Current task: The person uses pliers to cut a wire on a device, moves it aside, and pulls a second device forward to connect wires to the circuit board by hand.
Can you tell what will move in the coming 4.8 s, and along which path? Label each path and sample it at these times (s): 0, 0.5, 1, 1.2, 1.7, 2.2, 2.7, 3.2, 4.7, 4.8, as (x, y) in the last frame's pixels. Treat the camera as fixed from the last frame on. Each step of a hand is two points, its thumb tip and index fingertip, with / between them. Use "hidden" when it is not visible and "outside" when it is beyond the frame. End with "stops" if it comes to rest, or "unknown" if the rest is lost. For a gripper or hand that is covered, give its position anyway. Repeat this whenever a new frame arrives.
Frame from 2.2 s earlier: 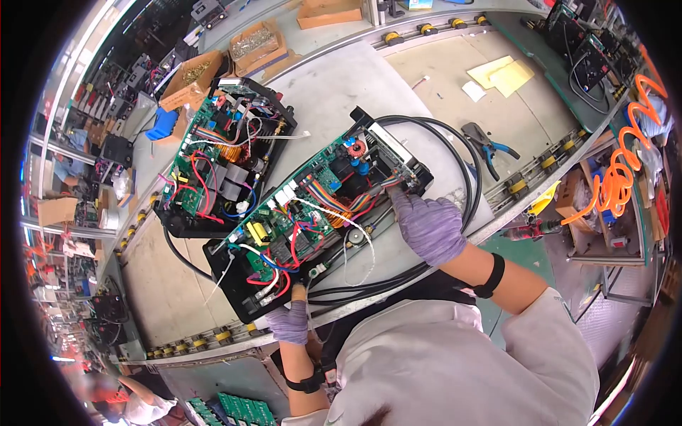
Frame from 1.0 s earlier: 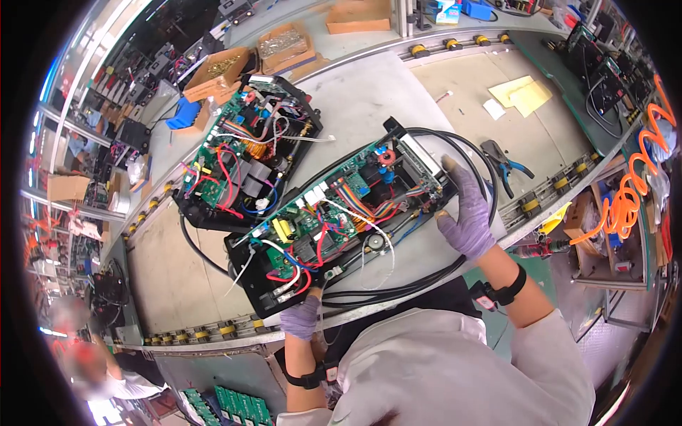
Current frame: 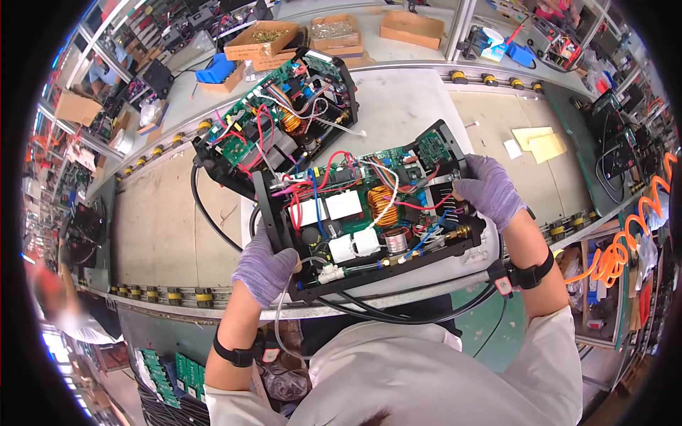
open black welder chassis with circuit boards and power cord: (368, 216) (386, 251) (458, 214) (474, 229) (393, 228) (371, 303) (434, 292) (400, 195) (382, 224) (383, 226)
left hand: (292, 254)/(283, 222) (318, 308)/(284, 255) (354, 318)/(314, 255) (380, 297)/(346, 224) (307, 276)/(281, 221) (268, 339)/(257, 273) (363, 316)/(338, 245) (322, 208)/(312, 173) (381, 261)/(385, 236) (382, 259)/(385, 236)
right hand: (456, 185)/(459, 165) (507, 229)/(490, 188) (595, 243)/(610, 192) (602, 244)/(606, 190) (526, 225)/(509, 172) (495, 311)/(492, 260) (528, 281)/(520, 259) (480, 179)/(479, 157) (445, 234)/(443, 222) (441, 238)/(439, 219)

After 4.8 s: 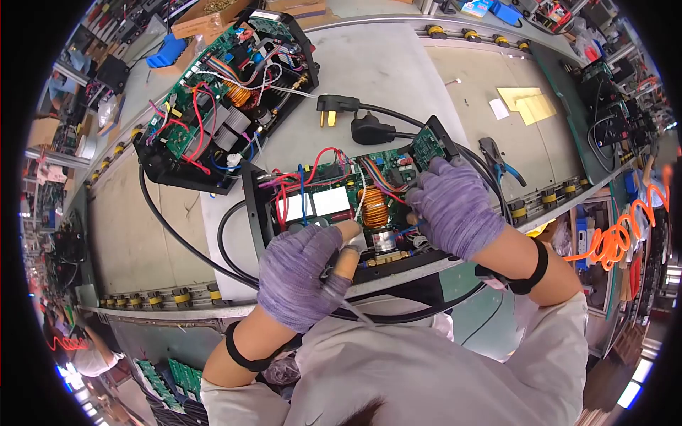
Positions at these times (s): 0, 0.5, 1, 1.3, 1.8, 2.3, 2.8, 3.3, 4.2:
left hand: (352, 256)/(353, 229) (333, 237)/(327, 207) (323, 243)/(322, 223) (323, 248)/(321, 224) (323, 251)/(323, 227) stops
right hand: (423, 217)/(420, 196) (462, 231)/(455, 227) (436, 236)/(418, 234) (441, 230)/(420, 227) (430, 234)/(431, 221) (430, 231)/(419, 219) (428, 239)/(411, 226) (423, 232)/(406, 215) (419, 233)/(407, 216)

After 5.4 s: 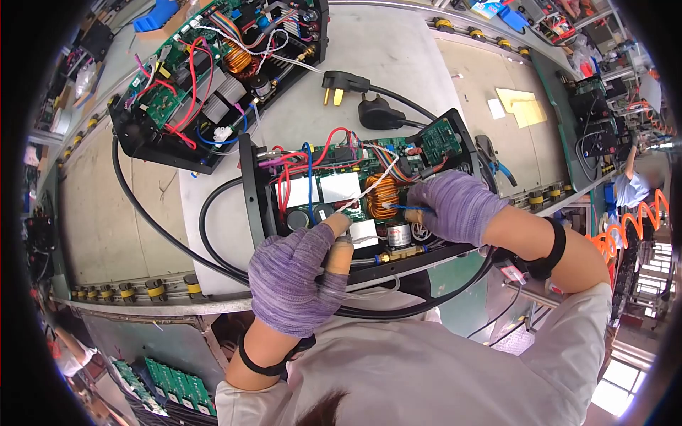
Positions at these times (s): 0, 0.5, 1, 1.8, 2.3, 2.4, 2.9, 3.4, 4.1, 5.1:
left hand: (342, 247)/(343, 218) (336, 244)/(340, 223) (339, 243)/(343, 221) (341, 241)/(341, 222) (395, 230)/(394, 203) (405, 227)/(399, 198) (423, 253)/(423, 230) (420, 258)/(421, 232) (368, 272)/(373, 238) (357, 298)/(352, 272)
right hand: (419, 220)/(418, 203) (428, 229)/(417, 210) (464, 191)/(449, 170) (485, 218)/(470, 199) (453, 195)/(435, 172) (443, 199)/(431, 181) (443, 190)/(432, 171) (442, 203)/(434, 188) (443, 208)/(436, 199) (441, 205)/(425, 178)

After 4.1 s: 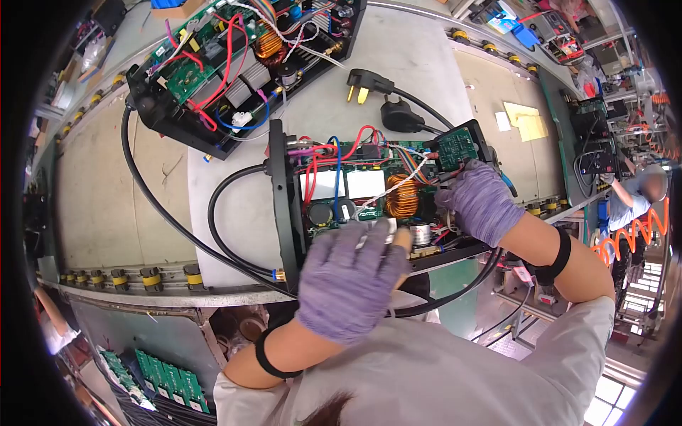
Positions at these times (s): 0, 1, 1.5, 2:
open black welder chassis with circuit boards and power cord: (380, 195) (384, 206) (383, 209) (377, 209)
left hand: (391, 268)/(402, 235) (375, 294)/(376, 268) (379, 299)/(378, 271) (376, 300)/(376, 273)
right hand: (456, 212)/(449, 203) (453, 209)/(439, 183) stops

